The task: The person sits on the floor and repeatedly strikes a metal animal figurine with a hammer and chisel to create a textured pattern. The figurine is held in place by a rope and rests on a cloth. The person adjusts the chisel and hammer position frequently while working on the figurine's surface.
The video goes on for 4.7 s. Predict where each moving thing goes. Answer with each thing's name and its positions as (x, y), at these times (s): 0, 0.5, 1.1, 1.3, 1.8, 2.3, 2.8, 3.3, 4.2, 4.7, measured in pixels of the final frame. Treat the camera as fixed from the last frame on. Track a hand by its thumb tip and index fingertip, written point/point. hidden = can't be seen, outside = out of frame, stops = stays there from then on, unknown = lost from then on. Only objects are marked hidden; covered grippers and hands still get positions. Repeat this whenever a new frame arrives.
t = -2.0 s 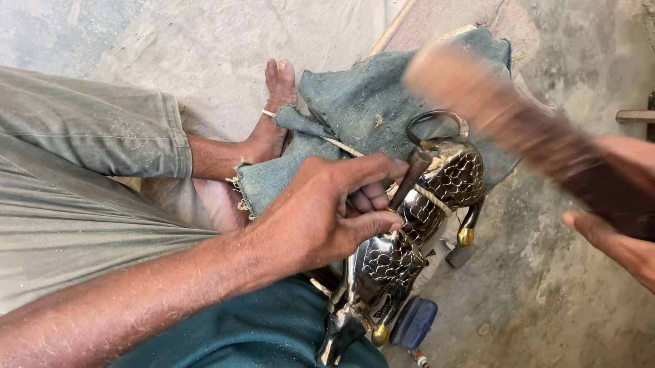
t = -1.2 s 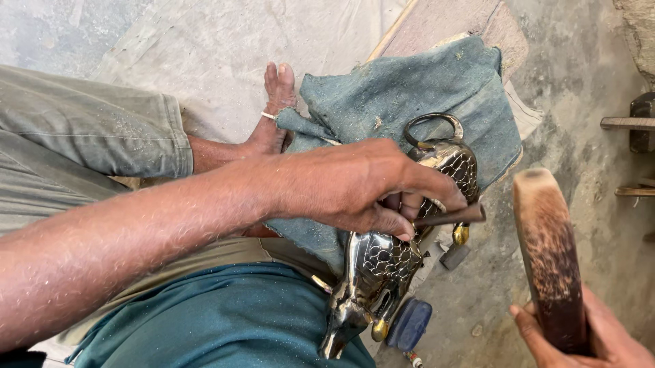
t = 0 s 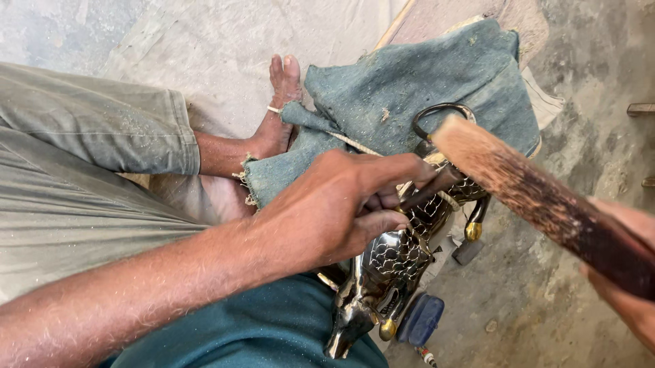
wooden mallet stick: (553, 204) (514, 155) (514, 182) (513, 181) (605, 163) (593, 294) (591, 301) (562, 338) (578, 271) (605, 121)
metal chisel: (430, 189) (398, 182) (398, 187) (396, 192) (397, 199) (435, 218) (432, 238) (419, 208) (421, 173) (426, 170)
left hand: (409, 227)/(433, 170) (394, 222)/(396, 166) (387, 227)/(395, 167) (388, 228)/(394, 173) (387, 236)/(392, 183) (407, 242)/(450, 198) (400, 254)/(446, 226) (391, 244)/(431, 189) (414, 213)/(402, 183) (420, 212)/(409, 181)
right hand: (592, 264)/(617, 272) (560, 219)/(582, 218) (555, 234)/(573, 228) (554, 233)/(570, 224) (558, 229)/(572, 215) (534, 284)/(560, 286) (522, 312)/(544, 315) (521, 312)/(535, 304) (499, 287)/(511, 286) (561, 194)/(575, 194)

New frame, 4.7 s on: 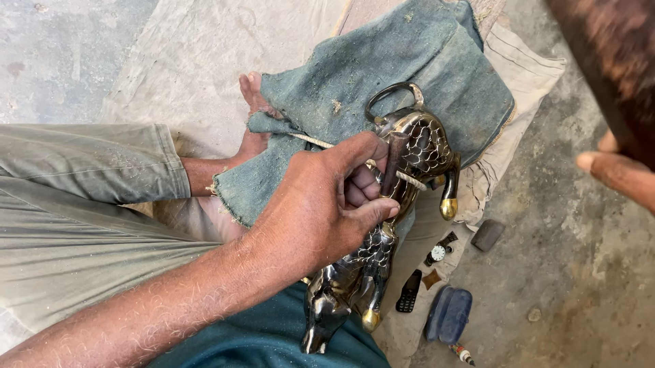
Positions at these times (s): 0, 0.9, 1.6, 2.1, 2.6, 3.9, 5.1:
wooden mallet stick: (619, 77) (611, 206) (575, 160) (600, 103) (541, 218) (596, 350) outside
metal chisel: (392, 166) (407, 197) (410, 187) (413, 189) (428, 228) (462, 279) (447, 308)
left hand: (395, 209)/(377, 180) (398, 238)/(410, 197) (404, 226)/(406, 170) (406, 234)/(408, 181) (413, 252)/(433, 207) (401, 271)/(470, 259) (417, 298)/(468, 301)
right hand: (586, 166)/(604, 163) (591, 224)/(606, 184) (589, 247)/(602, 227) (578, 223)/(588, 214) (569, 257)/(576, 238) (533, 325)/(549, 314) (485, 342)/(504, 340)

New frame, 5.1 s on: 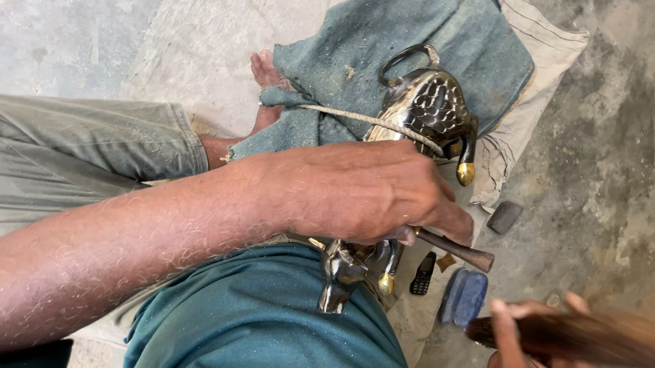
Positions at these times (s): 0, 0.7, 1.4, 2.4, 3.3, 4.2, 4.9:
wooden mallet stick: (578, 337) (443, 255) (651, 60) (623, 166) (583, 278) (490, 139) (418, 50)
metal chisel: (452, 247) (379, 114) (361, 168) (348, 92) (390, 152) (352, 164) (336, 179)
left hand: (422, 238)/(475, 239) (365, 160)/(393, 99) (370, 204)/(357, 169) (365, 141)/(359, 109) (379, 194)/(396, 133) (362, 195)/(348, 160) (366, 204)/(335, 202)
right hand: (498, 308)/(518, 305) (427, 247)/(440, 235) (575, 200)/(599, 157) (584, 187)/(604, 162) (609, 259)/(642, 205) (540, 161)/(531, 114) (507, 100)/(488, 54)

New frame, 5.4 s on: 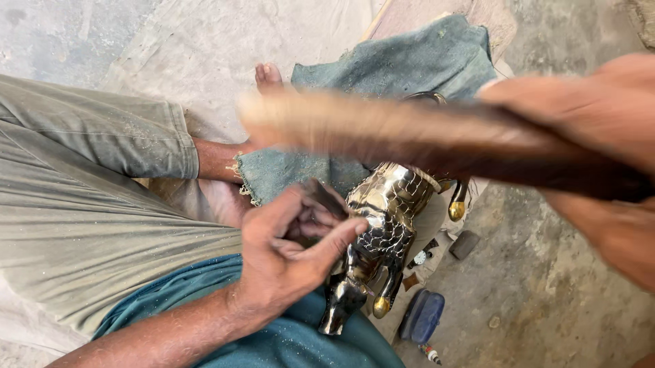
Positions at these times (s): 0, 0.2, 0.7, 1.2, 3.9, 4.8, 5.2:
wooden mallet stick: (455, 141) (583, 101) (544, 179) (575, 267) (540, 66) (463, 31) (462, 110)
metal chisel: (330, 201) (339, 177) (399, 154) (429, 168) (358, 120) (355, 146) (381, 144)
left hand: (362, 226)/(343, 203) (354, 206)/(345, 181) (384, 192)/(398, 153) (402, 198)/(438, 152) (365, 164)/(355, 113) (379, 180)/(361, 161) (391, 185)/(377, 161)
right hand: (506, 172)/(505, 134) (519, 180)/(533, 147) (495, 240)/(517, 195) (504, 280)/(530, 258) (524, 162)/(540, 119) (527, 91)/(503, 53) (529, 135)/(493, 98)

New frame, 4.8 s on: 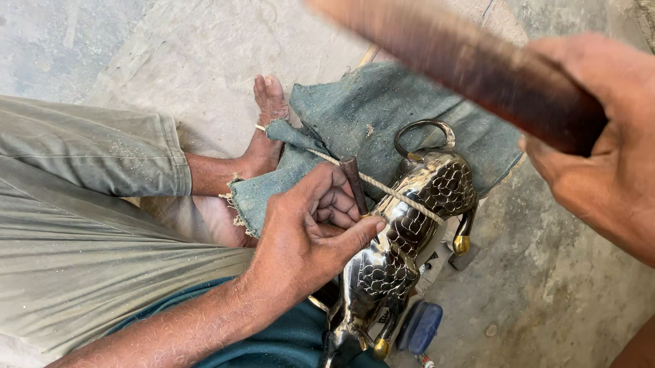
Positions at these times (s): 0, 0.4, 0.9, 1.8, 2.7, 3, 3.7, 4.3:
wooden mallet stick: (471, 66) (466, 140) (528, 146) (607, 358) (627, 235) (560, 216) (552, 223) (586, 284)
metal chisel: (355, 186) (383, 184) (404, 190) (440, 220) (440, 215) (428, 188) (433, 199) (455, 245)
left hand: (380, 223)/(362, 202) (393, 228)/(379, 201) (402, 235)/(404, 185) (405, 253)/(455, 206) (407, 247)/(447, 202) (402, 225)/(429, 172) (405, 240)/(434, 187) (423, 272)/(475, 241)
right hand: (537, 133)/(513, 93) (535, 170)/(498, 130) (559, 216)/(553, 174) (566, 318)/(595, 306) (575, 293)/(596, 271) (579, 277)/(593, 258) (563, 284)/(576, 277) (509, 335)/(535, 314)

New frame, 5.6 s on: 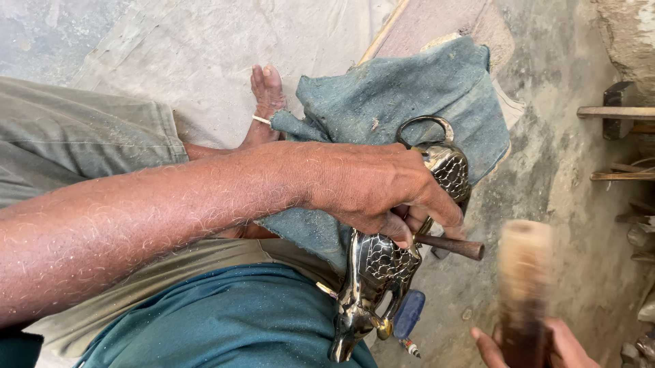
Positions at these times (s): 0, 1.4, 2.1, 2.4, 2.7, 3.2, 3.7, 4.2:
wooden mallet stick: (524, 302) (601, 352) (527, 295) (417, 294) (379, 307) (378, 326) hidden hidden
metal chisel: (448, 244) (445, 231) (471, 235) (404, 183) (387, 197) (392, 175) (382, 170) (472, 126)
metal bull figurine: (401, 232) (401, 232) (401, 232) (401, 232) (401, 232) (401, 232) (386, 226) (362, 217)
thin rope: (262, 120) (262, 120) (262, 120) (262, 120) (262, 120) (262, 120) (262, 120) (442, 167)
left hand: (406, 249)/(463, 236) (404, 253)/(447, 218) (428, 232)/(481, 235) (381, 213)/(412, 168) (373, 225)/(387, 186) (384, 206)/(393, 171) (372, 197)/(384, 165) (450, 133)/(482, 108)
right hand: (494, 325)/(516, 334) (551, 316)/(572, 330) (473, 308)/(490, 307) (395, 291)/(400, 282) (370, 291)/(382, 267) (392, 297)/(394, 283) (348, 289)/(356, 263) (353, 281)/(358, 258)

